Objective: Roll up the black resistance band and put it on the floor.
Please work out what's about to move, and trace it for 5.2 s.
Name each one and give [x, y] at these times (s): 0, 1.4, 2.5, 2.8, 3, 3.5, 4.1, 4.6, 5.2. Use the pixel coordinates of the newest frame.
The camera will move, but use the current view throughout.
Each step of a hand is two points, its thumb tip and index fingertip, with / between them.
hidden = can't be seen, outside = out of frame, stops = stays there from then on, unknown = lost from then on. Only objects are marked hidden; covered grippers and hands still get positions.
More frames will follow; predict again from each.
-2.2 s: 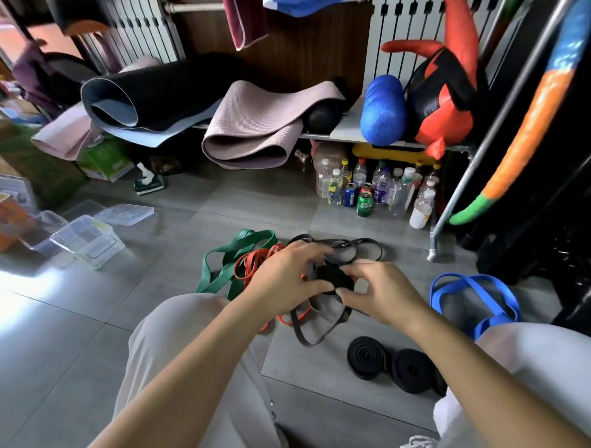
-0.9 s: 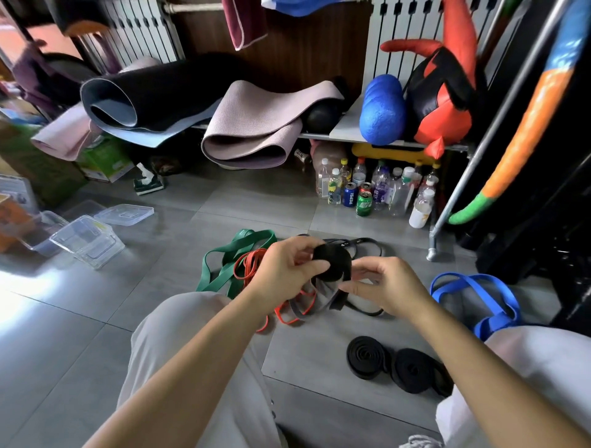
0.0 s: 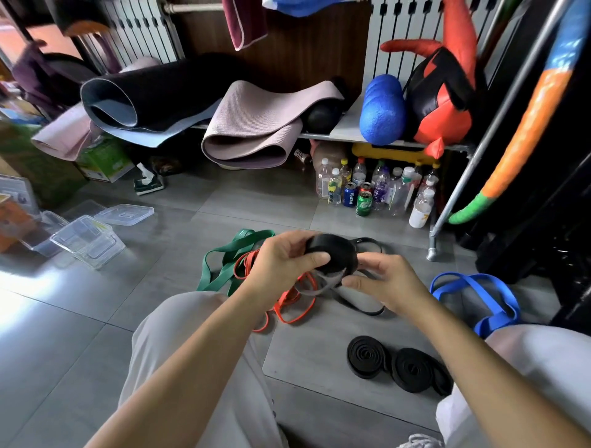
black resistance band: [331, 254] [319, 261] [329, 248] [331, 254] [328, 273] [334, 239] [334, 262] [334, 243] [332, 255]
left hand: [327, 259]/[331, 239] [317, 264]/[321, 249] [325, 249]/[327, 234] [324, 256]/[323, 235] [326, 274]/[331, 253] [323, 243]/[329, 231] [328, 265]/[331, 246] [321, 242]/[326, 234] [327, 253]/[333, 237]
right hand: [338, 283]/[336, 262] [334, 270]/[330, 259] [339, 273]/[336, 248] [339, 270]/[336, 254] [336, 283]/[331, 271] [340, 266]/[339, 249] [341, 279]/[340, 256] [350, 265]/[349, 244] [342, 275]/[342, 249]

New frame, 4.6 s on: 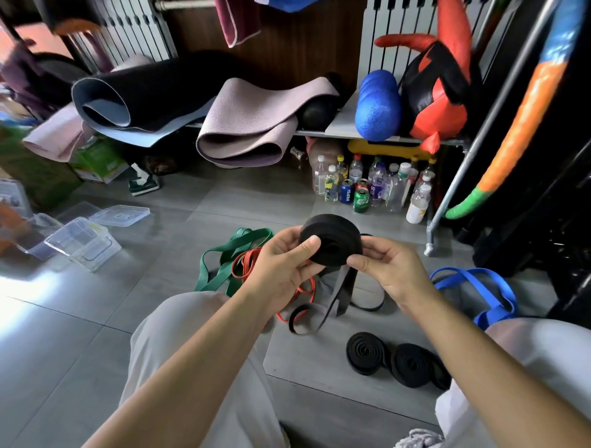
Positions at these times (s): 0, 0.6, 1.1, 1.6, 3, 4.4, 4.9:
black resistance band: [331, 240] [330, 252] [323, 114] [340, 166] [346, 227] [353, 231] [358, 225]
left hand: [317, 240]/[322, 232] [324, 251]/[330, 234] [301, 113]/[309, 106] [323, 166]/[335, 158] [340, 212]/[344, 203] [349, 224]/[362, 194] [347, 226]/[341, 203]
right hand: [347, 263]/[346, 242] [340, 272]/[339, 247] [339, 150]/[337, 132] [350, 188]/[353, 166] [361, 232]/[362, 212] [375, 244]/[375, 217] [376, 232]/[384, 212]

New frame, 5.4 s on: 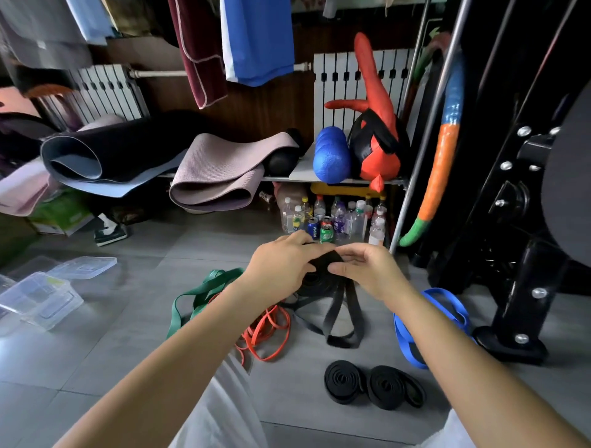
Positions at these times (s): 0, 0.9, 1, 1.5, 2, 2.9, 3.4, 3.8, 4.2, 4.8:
black resistance band: [320, 273] [283, 247] [290, 251] [308, 268] [306, 283] [318, 279] [317, 269] [318, 266] [306, 316] [302, 399]
left hand: [312, 258]/[334, 235] [270, 236]/[286, 208] [278, 240]/[295, 213] [297, 256]/[312, 226] [306, 277]/[308, 260] [312, 276]/[312, 236] [302, 259]/[310, 228] [302, 266]/[298, 241] [297, 307]/[289, 296] [291, 371]/[287, 363]
right hand: [326, 271]/[329, 253] [370, 315]/[373, 310] [356, 318]/[365, 315] [324, 270]/[321, 254] [318, 278]/[314, 259] [334, 281]/[331, 261] [343, 296]/[341, 280] [343, 278]/[346, 268] [324, 311]/[327, 315] [322, 384]/[317, 374]

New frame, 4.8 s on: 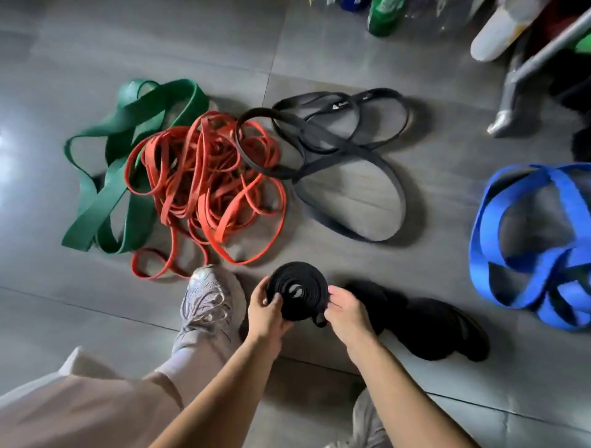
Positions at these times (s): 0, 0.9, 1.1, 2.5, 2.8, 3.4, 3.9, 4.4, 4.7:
black resistance band: [297, 291] [302, 295] [301, 295] outside stops
black resistance band: [328, 152] [328, 152] [328, 152] hidden hidden hidden outside hidden outside
right hand: [330, 319]/[323, 295] [349, 269]/[354, 249] [360, 252]/[362, 232] unknown

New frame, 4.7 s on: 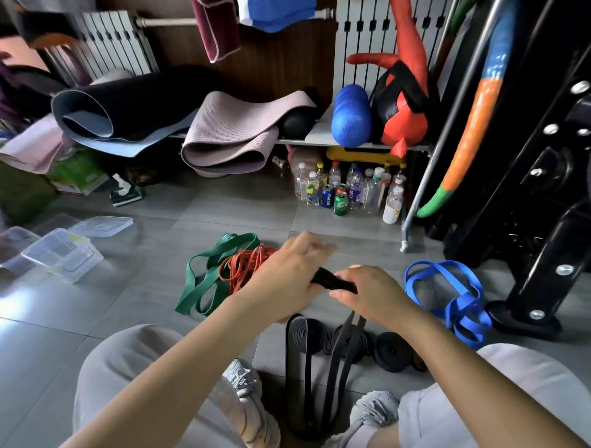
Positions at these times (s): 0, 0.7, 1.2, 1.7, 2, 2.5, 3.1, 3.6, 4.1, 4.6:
black resistance band: [332, 282] [327, 272] [329, 283] [330, 265] [330, 276] [331, 256] [330, 274] [329, 251] [332, 276] [327, 255]
left hand: [320, 285]/[334, 247] [325, 276]/[330, 264] [327, 286]/[326, 274] [329, 271]/[334, 256] [333, 284]/[335, 267] [322, 260]/[327, 245] [325, 275]/[335, 257] [324, 256]/[324, 241] [324, 274]/[351, 245] [318, 257]/[318, 224]
right hand: [330, 288]/[327, 285] [329, 291]/[326, 279] [325, 290]/[325, 288] [328, 281]/[330, 265] [334, 286]/[326, 278] [336, 273]/[335, 261] [329, 279]/[328, 270] [337, 279]/[336, 259] [331, 284]/[325, 271] [335, 272]/[338, 254]

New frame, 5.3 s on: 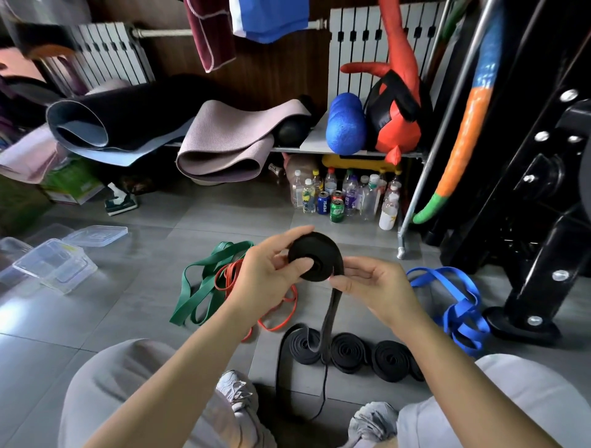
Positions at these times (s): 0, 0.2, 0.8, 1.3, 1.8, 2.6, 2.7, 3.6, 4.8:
black resistance band: [315, 257] [320, 256] [321, 230] [325, 140] [334, 163] [328, 234] [328, 229] [338, 228] [344, 232]
left hand: [306, 260]/[314, 225] [318, 264]/[314, 232] [312, 226]/[324, 195] [318, 142]/[325, 84] [325, 163]/[329, 119] [322, 228]/[350, 203] [319, 223]/[339, 191] [332, 228]/[351, 186] [344, 233]/[339, 206]
right hand: [330, 285]/[327, 262] [327, 275]/[328, 258] [334, 259]/[331, 238] [335, 153]/[332, 129] [348, 183]/[349, 157] [340, 250]/[343, 225] [343, 251]/[345, 229] [353, 253]/[356, 232] [358, 247]/[357, 226]

